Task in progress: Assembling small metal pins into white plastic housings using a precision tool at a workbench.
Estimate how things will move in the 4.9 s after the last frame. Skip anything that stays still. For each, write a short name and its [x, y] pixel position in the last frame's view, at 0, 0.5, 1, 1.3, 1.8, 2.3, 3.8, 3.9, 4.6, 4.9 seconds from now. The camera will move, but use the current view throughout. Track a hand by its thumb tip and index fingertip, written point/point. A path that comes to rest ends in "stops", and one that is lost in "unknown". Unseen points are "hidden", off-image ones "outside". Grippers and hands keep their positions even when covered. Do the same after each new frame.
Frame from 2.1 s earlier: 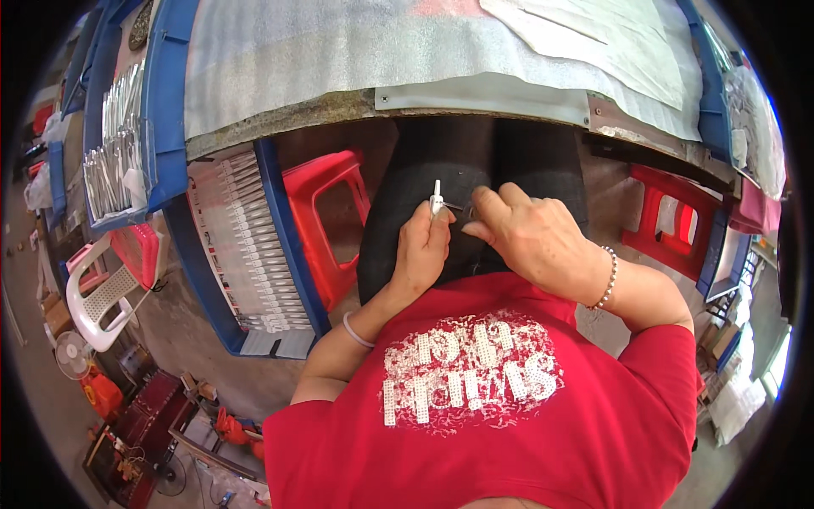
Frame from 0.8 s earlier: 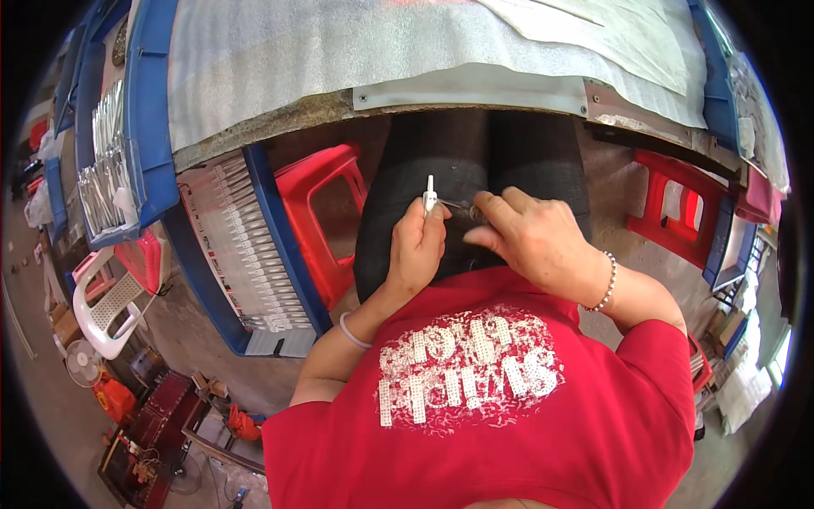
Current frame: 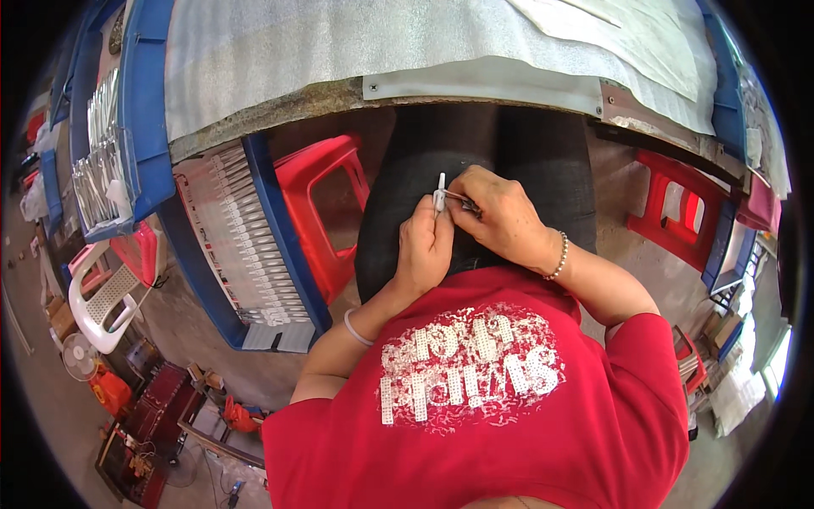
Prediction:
metal compass with white plastic head: [439, 200] [434, 189] [464, 177] [468, 175] [478, 175] [468, 176] [456, 182] [444, 178] [451, 172] [449, 171]
small screwdriver: [468, 202] [522, 220] [526, 220] [534, 213] [547, 223] [538, 214] [643, 138] [620, 143] hidden hidden
left hand: [447, 211]/[445, 216] [439, 200]/[453, 212] [462, 188]/[483, 209] [472, 181]/[488, 203] [486, 183]/[494, 201] [480, 189]/[491, 196] [462, 192]/[471, 206] [446, 186]/[455, 200] [461, 184]/[475, 188] [459, 182]/[472, 184]
right hand: [456, 208]/[458, 195] [489, 220]/[499, 215] [480, 223]/[491, 206] [491, 214]/[502, 196] [508, 218]/[523, 200] [500, 215]/[510, 196] [632, 131]/[636, 129] [606, 143]/[607, 139] unknown

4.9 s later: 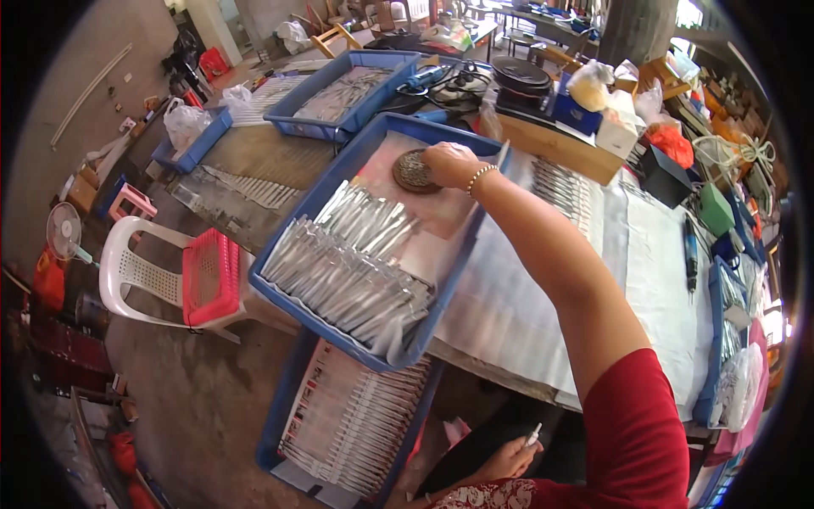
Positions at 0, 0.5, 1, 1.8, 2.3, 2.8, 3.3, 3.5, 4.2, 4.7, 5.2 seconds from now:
metal compass with white plastic head: [532, 439] [526, 435] [535, 445] [577, 465] [588, 464] [587, 464] [576, 469] [574, 473] [586, 465] [690, 326] [634, 193]
small screwdriver: [481, 178] [420, 146] [443, 131] [589, 475] [596, 469] [591, 456] [595, 450] [593, 451] [558, 496] hidden hidden
left hand: [536, 447]/[541, 450] [532, 445]/[538, 448] [535, 448]/[542, 452] [558, 471]/[563, 474] [565, 477]/[568, 477] [565, 477]/[567, 472] [553, 457]/[565, 478] [550, 458]/[560, 482] [551, 438]/[566, 457] [538, 435]/[540, 418] [536, 445]/[536, 419]
right hand: [435, 170]/[432, 169] [426, 154]/[423, 152] [435, 150]/[435, 148] [565, 471]/[572, 468] [569, 470]/[578, 465] [573, 465]/[571, 458] [587, 444]/[573, 446] [593, 437]/[581, 442] [568, 483]/[572, 474] [678, 347]/[679, 336] [643, 206]/[644, 205]

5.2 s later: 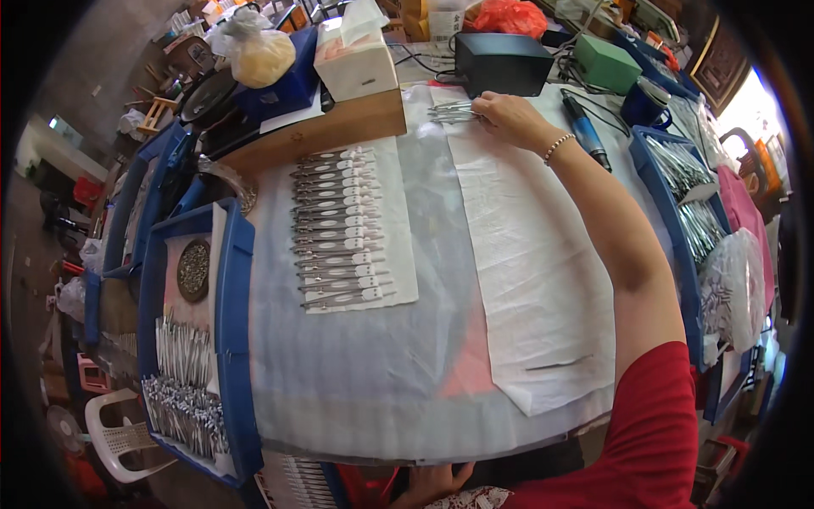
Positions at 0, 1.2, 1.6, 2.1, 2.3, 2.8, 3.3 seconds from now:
metal compass with white plastic head: [455, 115] [484, 129] [484, 129] [484, 129] hidden hidden hidden
small screwdriver: hidden [470, 487] [462, 485] [466, 483] [478, 482] [494, 493] [488, 490]
metal compass with white plastic head: hidden hidden hidden [334, 240] [319, 356] [454, 482] [457, 476]
left hand: [473, 460]/[458, 436] outside/[431, 501] [330, 312]/[333, 295] [315, 247]/[321, 238] [328, 376]/[332, 349] [454, 481]/[471, 471] [463, 480]/[475, 480]
right hand: [485, 119]/[486, 116] [461, 507]/[457, 501] [454, 502]/[449, 495] [459, 500]/[452, 488] [478, 500]/[478, 472] [508, 506]/[497, 493] [500, 503]/[490, 490]

